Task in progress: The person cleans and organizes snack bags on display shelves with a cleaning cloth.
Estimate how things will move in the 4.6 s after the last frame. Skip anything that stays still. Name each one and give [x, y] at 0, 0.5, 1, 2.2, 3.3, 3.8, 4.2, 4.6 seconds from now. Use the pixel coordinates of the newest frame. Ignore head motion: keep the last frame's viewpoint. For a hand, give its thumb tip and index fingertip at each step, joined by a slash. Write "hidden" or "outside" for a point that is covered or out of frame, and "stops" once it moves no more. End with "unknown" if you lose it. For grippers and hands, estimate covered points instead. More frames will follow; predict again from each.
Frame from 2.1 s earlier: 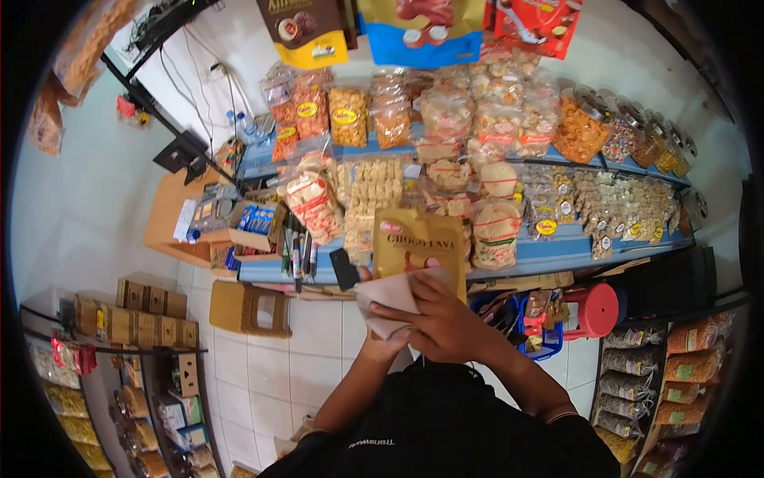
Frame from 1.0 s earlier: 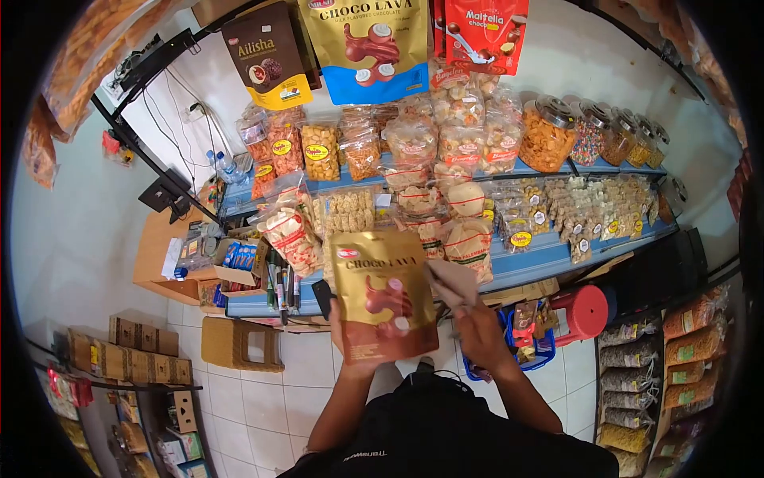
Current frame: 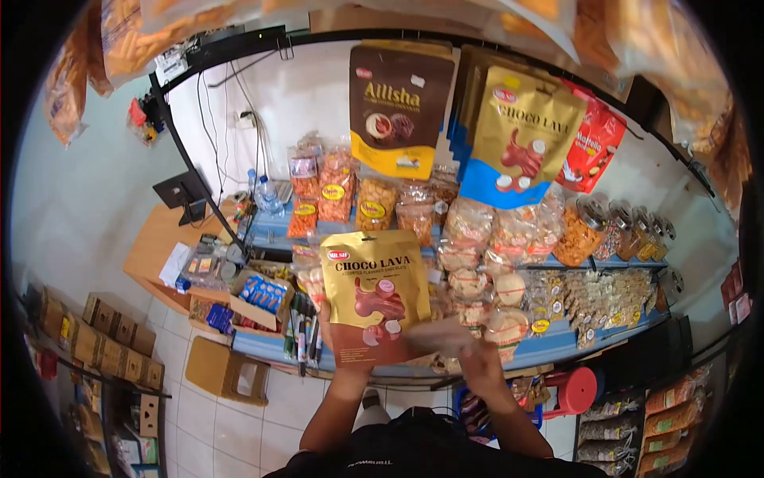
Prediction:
grey cleaning cloth: [437, 338] [394, 319] [346, 294] [428, 222] [444, 171] [424, 257] [508, 381] [514, 434]
gold and brown Choco Lava bag: [376, 298] [396, 279] [368, 269] [366, 141] [395, 116] stops
left hand: [321, 301]/[356, 278] [353, 276]/[327, 237] [358, 282]/[381, 269] [365, 171]/[340, 122] [383, 137]/[359, 96] [364, 179]/[345, 155] [477, 327]/[486, 322] [501, 433]/[505, 430]
right hand: [462, 349]/[449, 348] [424, 278]/[411, 275] [356, 322]/[336, 287] [392, 217]/[395, 198] [426, 162]/[420, 155] [437, 256]/[428, 247] [512, 382]/[506, 379] [521, 432]/[527, 433]

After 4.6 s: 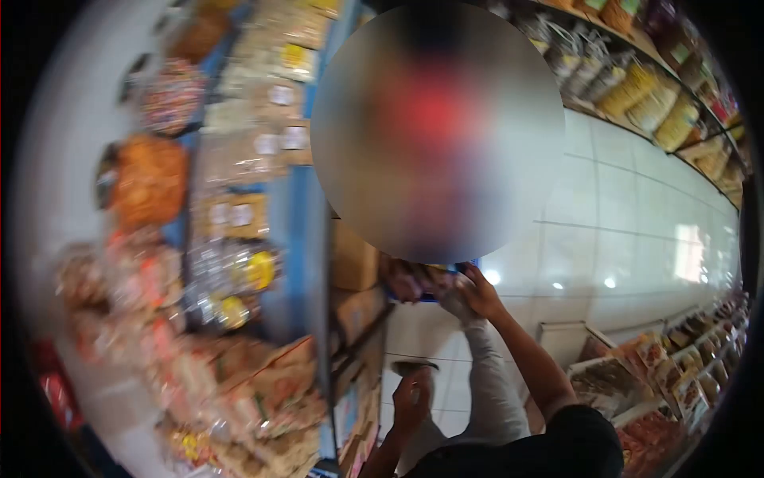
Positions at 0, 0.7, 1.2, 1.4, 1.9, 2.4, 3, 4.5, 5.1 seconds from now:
grey cleaning cloth: [460, 299] [445, 207] [445, 205] [452, 208] [468, 245] outside outside outside outside
gold and brown Choco Lava bag: hidden hidden [442, 189] [439, 189] [452, 214] outside outside outside outside
left hand: [427, 383]/[426, 370] [451, 366]/[450, 362] [452, 359]/[452, 357] [451, 361]/[452, 358] [436, 369]/[433, 360] outside outside outside outside
right hand: [460, 286]/[469, 264] [442, 194]/[451, 184] [443, 196]/[441, 190] [452, 202]/[450, 196] [466, 229]/[469, 228] outside outside outside outside

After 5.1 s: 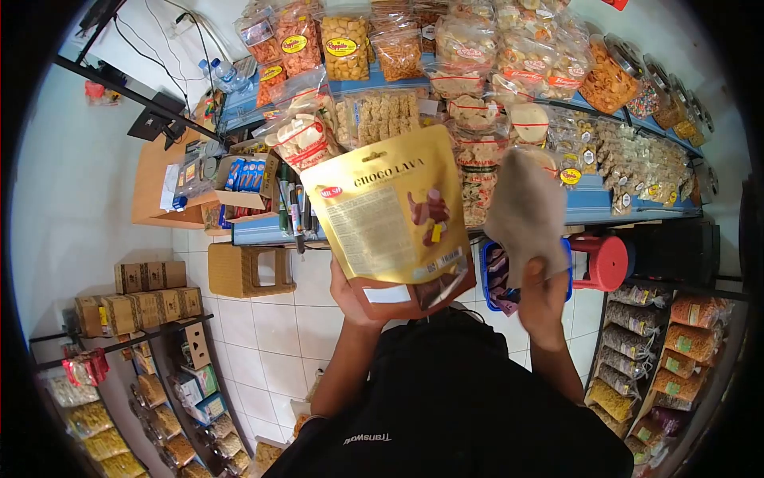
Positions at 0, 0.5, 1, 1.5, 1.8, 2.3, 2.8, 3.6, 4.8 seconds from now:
grey cleaning cloth: [526, 215] [411, 302] [426, 278] [430, 229] [401, 266] [426, 222] [412, 285] [426, 315] [318, 253]
gold and brown Choco Lava bag: [392, 225] [370, 273] [404, 263] [421, 282] [423, 262] [433, 256] [426, 233] [401, 232] [339, 219]
left hand: [330, 253]/[359, 222] [386, 246]/[424, 221] [365, 257]/[400, 230] [377, 247]/[420, 223] [385, 250]/[418, 230] [387, 249]/[426, 237] [371, 250]/[405, 224] [365, 261]/[409, 233] [298, 247]/[342, 215]
right hand: [515, 263]/[519, 221] [420, 342]/[393, 300] [427, 321]/[413, 271] [438, 272]/[412, 228] [416, 303]/[388, 264] [431, 253]/[415, 216] [429, 320]/[399, 286] [443, 343]/[410, 320] [334, 290]/[302, 253]

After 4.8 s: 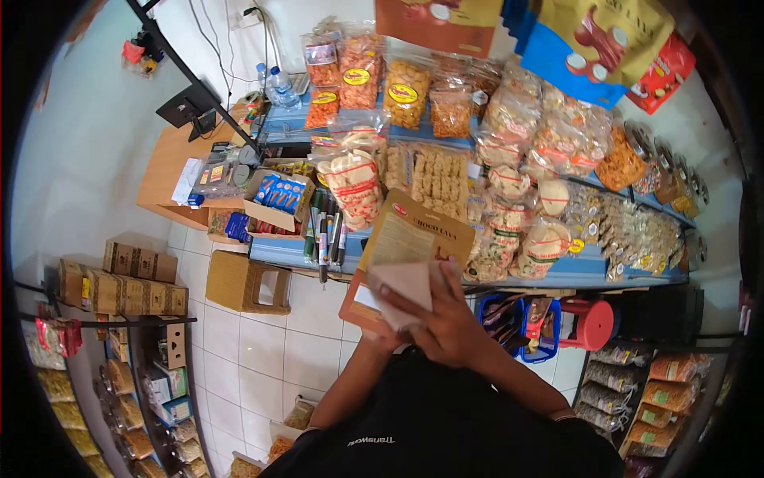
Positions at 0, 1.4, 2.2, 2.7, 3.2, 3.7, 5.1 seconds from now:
grey cleaning cloth: [403, 292] [403, 312] [401, 292] [426, 231] [372, 271] [371, 297] [359, 288]
gold and brown Choco Lava bag: [407, 263] [376, 241] [386, 247] [393, 276] [390, 268] [395, 266] [358, 265]
left hand: [367, 281]/[405, 258] [341, 257]/[345, 239] [339, 253]/[373, 235] [351, 274]/[391, 257] [348, 260]/[389, 243] [347, 265]/[384, 254] [368, 282]/[382, 256]
right hand: [411, 325]/[390, 290] [415, 280]/[410, 267] [404, 328]/[396, 285] [418, 267]/[410, 222] [378, 308]/[354, 263] [381, 334]/[352, 293] [370, 322]/[343, 283]

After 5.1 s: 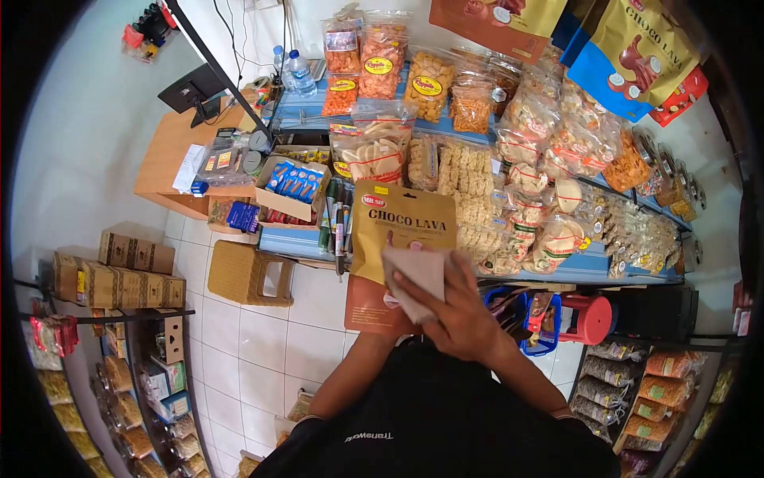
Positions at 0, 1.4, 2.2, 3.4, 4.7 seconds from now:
grey cleaning cloth: [417, 281] [629, 49] [572, 61] [544, 344] [535, 328]
gold and brown Choco Lava bag: [400, 257] outside outside hidden hidden
left hand: [413, 274]/[421, 248] [479, 10]/outside [461, 19]/[445, 2] [539, 332]/[530, 329] [491, 362]/[482, 364]
right hand: [425, 315]/[401, 276] [584, 25]/[605, 23] [551, 53]/[550, 46] [547, 340]/[551, 337] [536, 323]/[538, 322]

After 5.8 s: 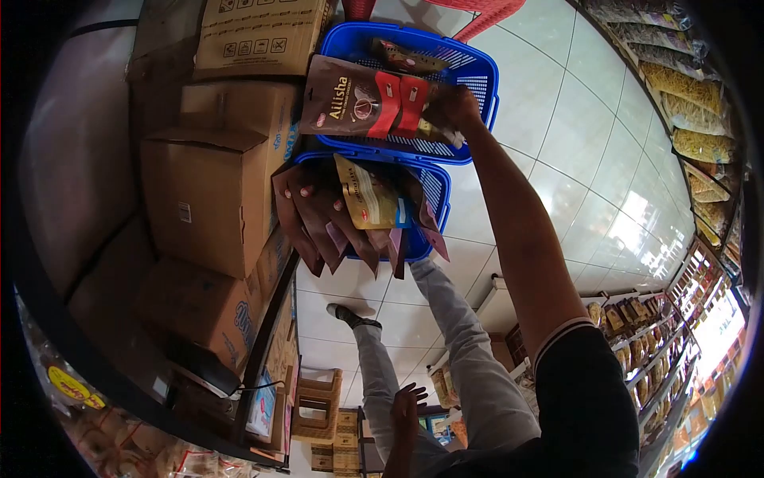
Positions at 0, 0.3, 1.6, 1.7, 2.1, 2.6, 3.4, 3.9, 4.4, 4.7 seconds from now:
grey cleaning cloth: [439, 112] [425, 129] [419, 145] [444, 125] [441, 131] [422, 100] [465, 178] outside outside outside
gold and blue Choco Lava bag: [443, 124] [444, 104] [419, 97] [420, 99] [418, 100] [412, 105] [466, 160] outside outside outside
left hand: [412, 393]/[415, 384] [418, 392]/[419, 384] [443, 247]/[447, 233] [443, 248]/[445, 234] [438, 262]/[437, 246] [433, 271]/[432, 256] [415, 366]/[404, 347] outside outside outside
right hand: [436, 98]/[439, 90] [423, 110]/[422, 101] [420, 128]/[420, 127] [429, 109]/[446, 89] [432, 110]/[437, 93] [422, 101]/[417, 79] [476, 192]/[484, 154] outside outside outside

